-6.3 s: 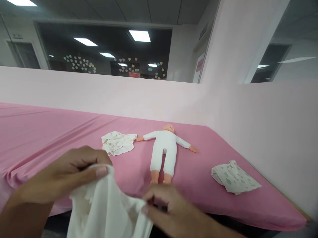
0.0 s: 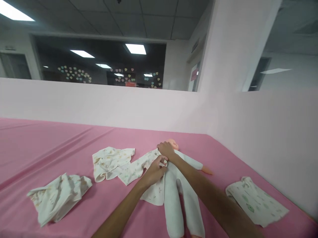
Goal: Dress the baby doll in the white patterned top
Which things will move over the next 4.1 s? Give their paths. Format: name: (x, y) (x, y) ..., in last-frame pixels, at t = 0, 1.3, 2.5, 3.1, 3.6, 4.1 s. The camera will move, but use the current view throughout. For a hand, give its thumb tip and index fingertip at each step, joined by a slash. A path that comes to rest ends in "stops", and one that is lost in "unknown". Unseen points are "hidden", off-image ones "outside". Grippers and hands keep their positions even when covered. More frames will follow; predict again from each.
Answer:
white patterned baby top: (149, 175) (154, 163) (192, 176) (189, 178) (184, 180) (193, 176)
left hand: (166, 169)/(168, 161) (190, 166)/(193, 160) (190, 163)/(189, 160) (195, 163)/(193, 159) (194, 162)/(192, 157) (193, 162)/(191, 156)

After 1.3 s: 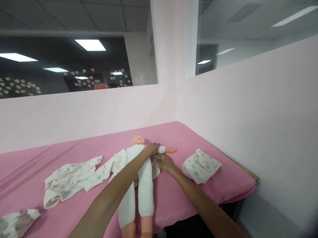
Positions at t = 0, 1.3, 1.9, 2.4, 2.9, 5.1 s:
white patterned baby top: (118, 163) (154, 162) (154, 165) (150, 169) (158, 162) (157, 166)
baby doll: (138, 169) (131, 174) (130, 174) (126, 174) (126, 175) (132, 174)
left hand: (156, 154)/(159, 148) (153, 152)/(152, 149) (153, 151)/(152, 148) (151, 150)/(150, 147) (151, 151)/(150, 146) (163, 159)/(162, 156)
right hand: (159, 159)/(157, 157) (168, 142)/(169, 142) (161, 157)/(161, 158) (154, 158)/(157, 161) (170, 143)/(169, 141) (160, 147)/(159, 144)

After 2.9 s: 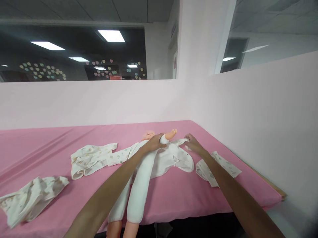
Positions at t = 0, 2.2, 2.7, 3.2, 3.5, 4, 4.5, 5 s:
white patterned baby top: (170, 157) (170, 161) (167, 153) (163, 153) (161, 152) (150, 151) (147, 160) (147, 159)
left hand: (166, 145)/(165, 140) (176, 155)/(174, 153) (167, 151)/(168, 149) (135, 156)/(134, 157) (134, 161)/(132, 162) (137, 163)/(140, 155) (142, 148)/(139, 150) (145, 143)/(145, 146)
right hand: (184, 141)/(184, 138) (175, 142)/(175, 140) (168, 154)/(169, 147) (170, 169)/(167, 172) (168, 158)/(169, 164) (147, 158)/(147, 161) (153, 145)/(153, 147) (149, 137)/(148, 140)

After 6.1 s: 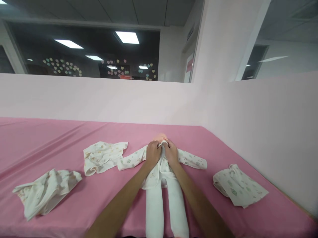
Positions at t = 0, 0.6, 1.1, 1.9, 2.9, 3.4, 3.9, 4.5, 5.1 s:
left hand: (158, 145)/(160, 147) (158, 146)/(160, 148) (158, 146)/(159, 148) (158, 144)/(159, 148) (158, 153)/(155, 153) (155, 151)/(155, 154) (160, 150)/(160, 153) (160, 152)/(160, 153) (160, 152)/(159, 157)
right hand: (164, 142)/(161, 142) (164, 145)/(160, 143) (162, 149)/(157, 145) (163, 150)/(160, 145) (167, 153)/(168, 149) (170, 153)/(168, 148) (170, 150)/(167, 151) (170, 149)/(167, 151) (166, 153)/(163, 153)

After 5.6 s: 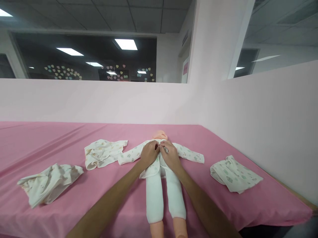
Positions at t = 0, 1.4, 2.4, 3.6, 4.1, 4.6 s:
white patterned baby top: (160, 160) (157, 157) (159, 153) (158, 150) stops
left hand: (159, 146)/(158, 149) (157, 145)/(158, 140) (157, 151)/(153, 156) (159, 154)/(157, 158) (159, 152)/(160, 154) (159, 153)/(158, 158)
right hand: (161, 145)/(158, 147) (160, 145)/(159, 144) (164, 159)/(165, 158) (165, 155)/(165, 157) (162, 151)/(162, 154) (161, 153)/(160, 153)

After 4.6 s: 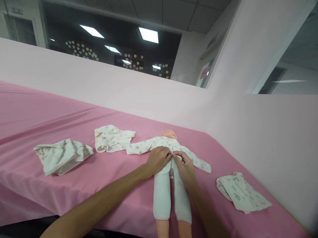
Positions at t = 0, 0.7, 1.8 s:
white patterned baby top: (169, 149) (168, 151) (171, 156)
left hand: (171, 153)/(169, 157) (169, 152)/(168, 158) (164, 151)/(172, 148)
right hand: (175, 153)/(172, 153) (171, 160)/(167, 151) unknown

